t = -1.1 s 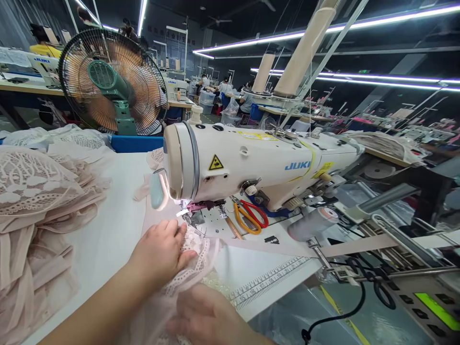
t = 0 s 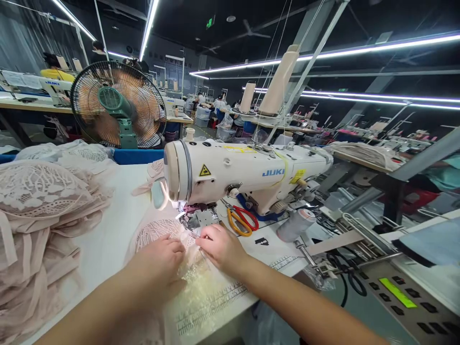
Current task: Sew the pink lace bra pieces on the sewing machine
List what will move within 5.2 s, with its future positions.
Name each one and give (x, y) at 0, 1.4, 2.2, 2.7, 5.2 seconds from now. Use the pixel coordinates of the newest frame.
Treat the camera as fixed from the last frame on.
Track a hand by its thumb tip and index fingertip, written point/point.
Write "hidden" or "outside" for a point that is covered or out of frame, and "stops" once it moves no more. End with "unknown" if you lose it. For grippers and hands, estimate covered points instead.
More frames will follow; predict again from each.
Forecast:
pink lace bra piece: (158, 259) (150, 259) (152, 250) (147, 265) (168, 260)
left hand: (178, 277)/(177, 274) (166, 232)/(181, 232) (157, 256)/(178, 256) (161, 220)/(159, 230) (174, 227)/(172, 223)
right hand: (203, 247)/(197, 243) (195, 238)/(191, 237) (197, 245)/(193, 250) (147, 312)/(148, 284) (189, 249)/(186, 232)

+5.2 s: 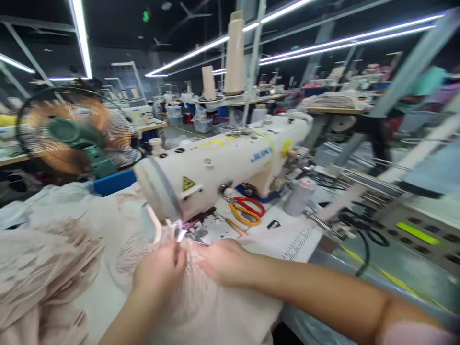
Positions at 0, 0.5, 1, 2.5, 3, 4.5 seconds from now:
pink lace bra piece: (188, 287) (177, 272) (166, 258) (194, 279) (186, 268) (170, 245)
left hand: (184, 249)/(182, 243) outside outside/(205, 330) (176, 273)/(170, 243) (168, 253)/(161, 232) (191, 286)/(207, 272)

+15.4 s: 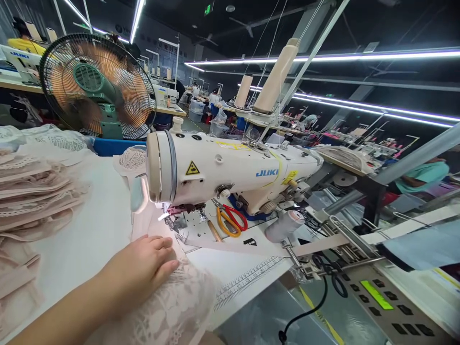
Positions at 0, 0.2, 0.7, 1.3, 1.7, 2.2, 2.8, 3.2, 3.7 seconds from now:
pink lace bra piece: (172, 297) (172, 291) (171, 269) (163, 261) (150, 261) (138, 259) (132, 280) (135, 282) (130, 283)
left hand: (175, 258)/(174, 265) (176, 256)/(178, 259) (174, 257)/(174, 240) (169, 249)/(164, 229) (139, 254)/(164, 241) (147, 288)/(166, 270) (131, 262)/(166, 245) (155, 253)/(169, 247) (137, 236)/(162, 229)

